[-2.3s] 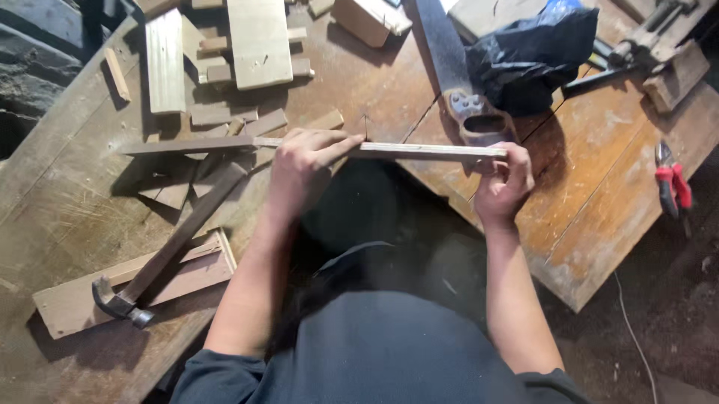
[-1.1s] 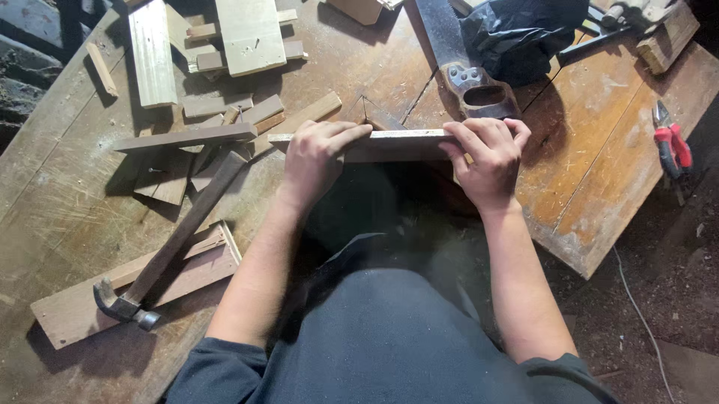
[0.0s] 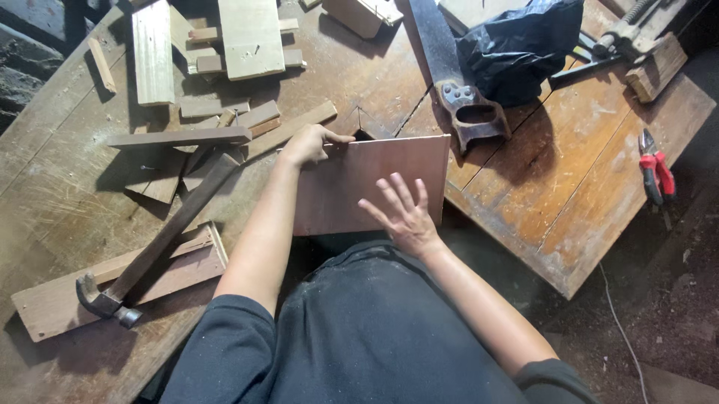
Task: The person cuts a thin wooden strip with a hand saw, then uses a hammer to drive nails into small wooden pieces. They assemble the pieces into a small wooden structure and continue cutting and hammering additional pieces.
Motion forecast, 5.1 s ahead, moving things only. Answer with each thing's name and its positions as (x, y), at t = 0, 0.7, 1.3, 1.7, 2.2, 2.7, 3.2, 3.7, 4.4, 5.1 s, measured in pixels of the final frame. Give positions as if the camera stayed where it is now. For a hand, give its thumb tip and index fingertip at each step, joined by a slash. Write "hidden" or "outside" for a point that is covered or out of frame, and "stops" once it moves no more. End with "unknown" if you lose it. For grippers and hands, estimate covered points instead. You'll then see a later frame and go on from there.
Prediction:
wide rectangular plywood board: (368, 185) (364, 175) (356, 164) (355, 166) (355, 161) (354, 166) (356, 162) (353, 159) (358, 159) (348, 154)
left hand: (319, 157)/(350, 136) (364, 205)/(348, 160) (347, 167)/(331, 134) (349, 163)/(328, 131) (350, 162)/(324, 131) (347, 165)/(322, 137) (357, 167)/(328, 134) (356, 166)/(328, 135) (354, 173)/(340, 140) (349, 169)/(343, 140)
right hand: (391, 223)/(358, 197) (395, 213)/(369, 182) (404, 192)/(410, 147) (376, 177)/(383, 139) (376, 171)/(377, 136) (375, 174)/(376, 139) (377, 183)/(378, 146) (379, 181)/(380, 146) (362, 186)/(371, 145) (357, 177)/(371, 141)

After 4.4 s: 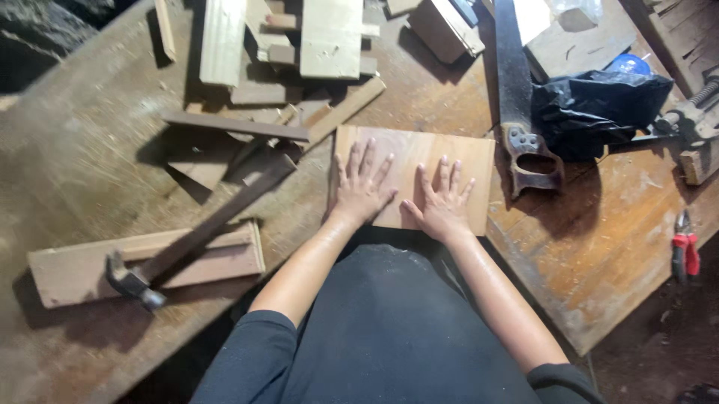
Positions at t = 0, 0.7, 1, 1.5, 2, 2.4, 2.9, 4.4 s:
wide rectangular plywood board: (412, 181) (403, 174) (414, 164) stops
claw hammer: (200, 236) (200, 236) (200, 236) (200, 236) (200, 236) (200, 236) (200, 236) (252, 223)
yellow-handled chisel: hidden outside outside outside outside outside outside (181, 269)
left hand: (397, 190)/(391, 154) (393, 184)/(393, 155) (393, 185)/(394, 155) (408, 150)/(402, 125) (440, 53)/(438, 37) outside outside (207, 267)/(151, 251)
right hand: (404, 204)/(420, 166) (401, 196)/(422, 162) (407, 198)/(421, 162) (431, 150)/(434, 146) (468, 38)/(474, 22) (433, 17)/(439, 11) (445, 19)/outside (248, 237)/(241, 226)

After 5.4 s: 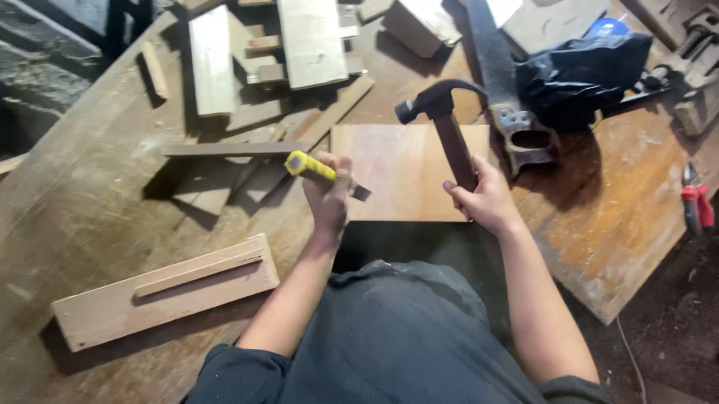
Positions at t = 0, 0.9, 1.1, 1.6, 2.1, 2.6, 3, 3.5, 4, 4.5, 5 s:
wide rectangular plywood board: (409, 173) (409, 173) (416, 150) (408, 147) (402, 141) (412, 141) (414, 142) (403, 145) (420, 124) (402, 128) (380, 147)
claw hammer: (452, 140) (449, 173) (442, 163) (440, 156) (437, 149) (442, 151) (441, 148) (465, 200) (467, 223) (463, 190) (456, 190)
yellow-handled chisel: (326, 175) (360, 147) (364, 129) (379, 103) (333, 97) (345, 105) (350, 122) (367, 86) (447, 112) (414, 116) (330, 168)
chunky wooden block with plywood face: (421, 25) (421, 25) (421, 25) (421, 25) (421, 25) (421, 25) (421, 25) (421, 25) (421, 25) (400, 30) (382, 42)
left hand: (348, 161)/(338, 171) (363, 131)/(362, 146) (372, 115)/(370, 128) (397, 106)/(392, 115) (349, 90)/(347, 100) (368, 113)/(362, 114) (379, 119)/(368, 134) (393, 84)/(383, 98) (468, 126)/(452, 132) (436, 115)/(425, 127) (351, 146)/(344, 162)
right hand: (444, 187)/(453, 173) (467, 187)/(477, 181) (455, 173)/(467, 171) (446, 170)/(452, 169) (451, 163)/(447, 154) (454, 164)/(452, 148) (453, 164)/(454, 153) (469, 204)/(470, 197) (476, 224)/(477, 216) (471, 195)/(473, 188) (465, 205)/(465, 188)

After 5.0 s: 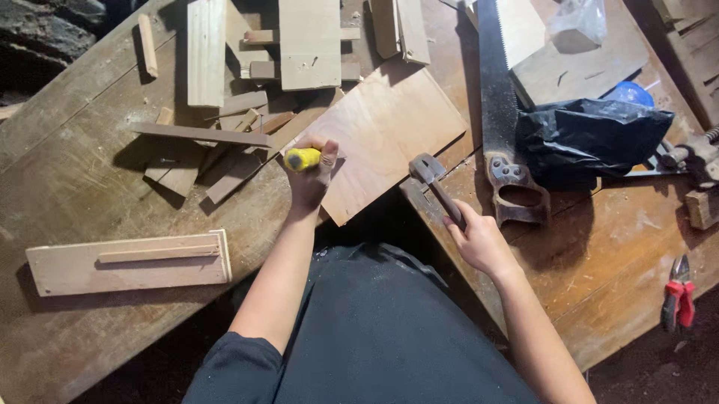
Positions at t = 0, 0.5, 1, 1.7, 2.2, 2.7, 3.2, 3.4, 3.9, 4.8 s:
wide rectangular plywood board: (373, 141) (354, 129) (354, 112) stops
claw hammer: (443, 198) (387, 175) (382, 172) (369, 149) (286, 154) (274, 139) (278, 121) (272, 119) (312, 90) (325, 97)
yellow-handled chisel: (310, 159) (311, 137) (281, 109) (284, 114) (295, 116) (304, 117) (293, 109) (288, 106) (277, 98) (269, 88)
chunky wooden block with plywood face: (399, 28) (376, 3) stops
left hand: (338, 139)/(329, 153) (329, 152)/(326, 146) (314, 113)/(297, 115) (308, 103)/(303, 113) (325, 114)/(321, 122) (321, 114)/(319, 106) (324, 112)/(326, 104) (317, 109)/(313, 92) (302, 94)/(295, 101) (294, 82)/(289, 86)
right hand: (444, 218)/(449, 200) (385, 201)/(392, 186) (371, 193)/(382, 181) (364, 173)/(373, 162) (294, 164)/(297, 138) (281, 149)/(283, 102) (283, 148)/(288, 108) (278, 153)/(261, 116) (313, 128)/(323, 96) (325, 132)/(337, 115)

